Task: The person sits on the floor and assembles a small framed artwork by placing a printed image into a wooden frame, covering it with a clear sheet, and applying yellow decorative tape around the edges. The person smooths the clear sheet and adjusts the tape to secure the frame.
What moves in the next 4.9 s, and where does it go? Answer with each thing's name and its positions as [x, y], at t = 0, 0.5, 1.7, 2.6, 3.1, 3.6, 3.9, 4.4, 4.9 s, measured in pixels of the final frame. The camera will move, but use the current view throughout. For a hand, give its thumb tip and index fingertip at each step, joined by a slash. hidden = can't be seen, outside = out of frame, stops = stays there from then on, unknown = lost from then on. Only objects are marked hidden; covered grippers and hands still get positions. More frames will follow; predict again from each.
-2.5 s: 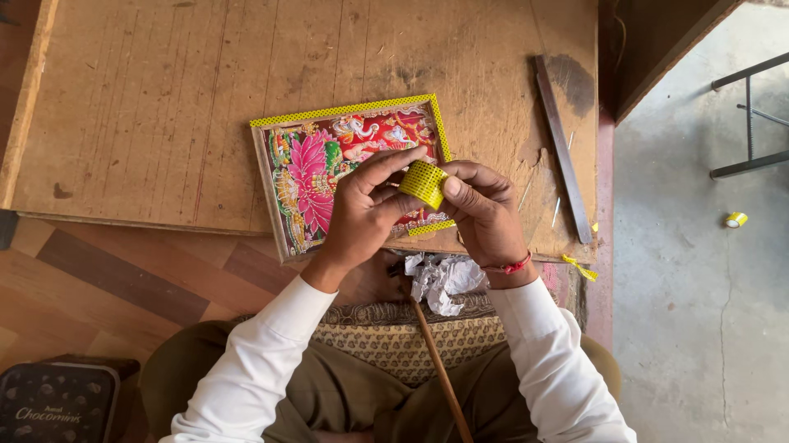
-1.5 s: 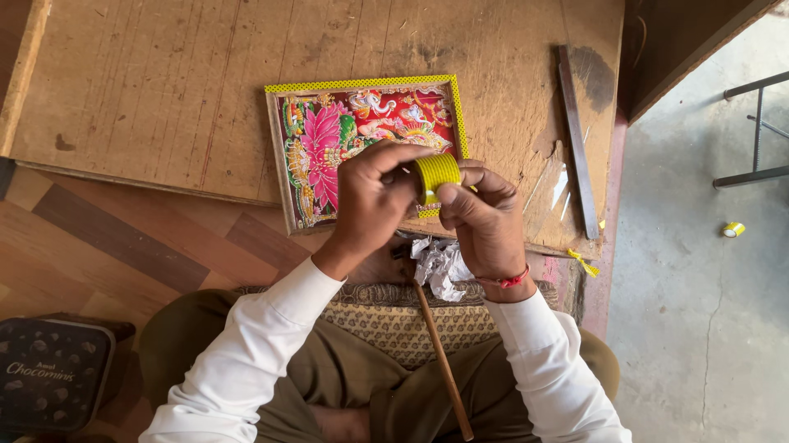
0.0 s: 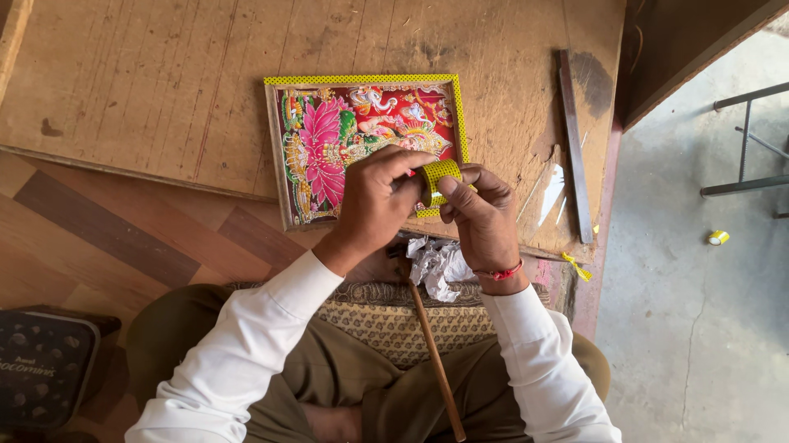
yellow dotted tape roll: [441, 182] [431, 178] [435, 179] [434, 179] [429, 175] stops
left hand: [420, 174]/[433, 154] [411, 176]/[418, 172] [413, 174]/[420, 162] [414, 174]/[425, 152] [408, 170]/[419, 147] stops
right hand: [450, 183]/[450, 181] [428, 199]/[441, 173] [449, 190]/[444, 183] [454, 184]/[441, 180] [443, 192]/[449, 174] [433, 200]/[444, 194] stops

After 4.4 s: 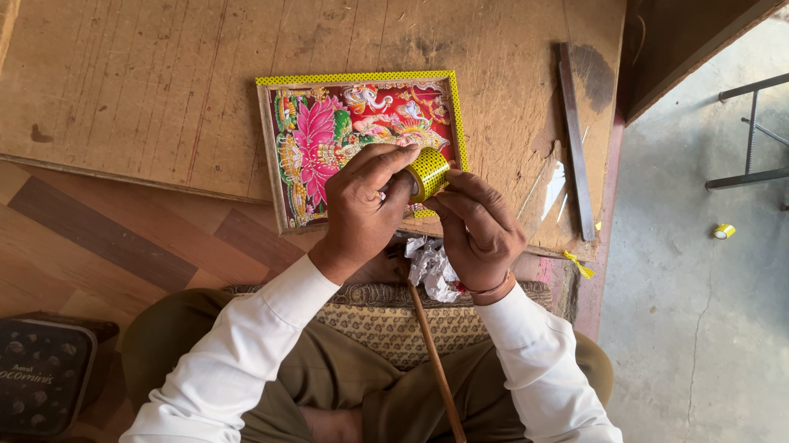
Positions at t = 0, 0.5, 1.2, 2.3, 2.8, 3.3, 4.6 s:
yellow dotted tape roll: [427, 175] [427, 174] [425, 175] [426, 183] [433, 195] [429, 181] [428, 184]
left hand: [404, 168]/[415, 144] [404, 170]/[413, 144] [403, 170]/[413, 146] [411, 182]/[422, 159] [417, 192]/[422, 170] [409, 179]/[416, 155] [414, 184]/[424, 163]
right hand: [432, 199]/[444, 192] [432, 200]/[445, 196] [432, 200]/[443, 197] [450, 193]/[450, 184] [458, 195]/[464, 190] [434, 213]/[456, 198] [450, 194]/[453, 184]

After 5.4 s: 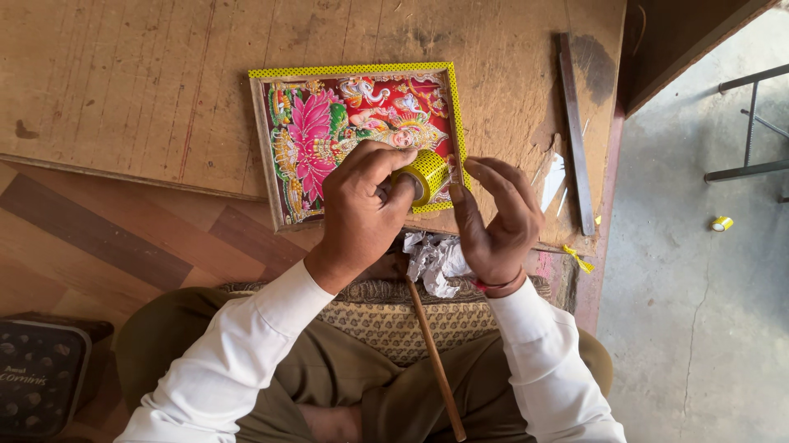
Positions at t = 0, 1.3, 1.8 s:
left hand: [406, 172]/[413, 152] [408, 174]/[411, 156] [449, 202]/[423, 172]
right hand: [455, 185]/[467, 166] [447, 186]/[448, 173] [454, 182]/[455, 180]

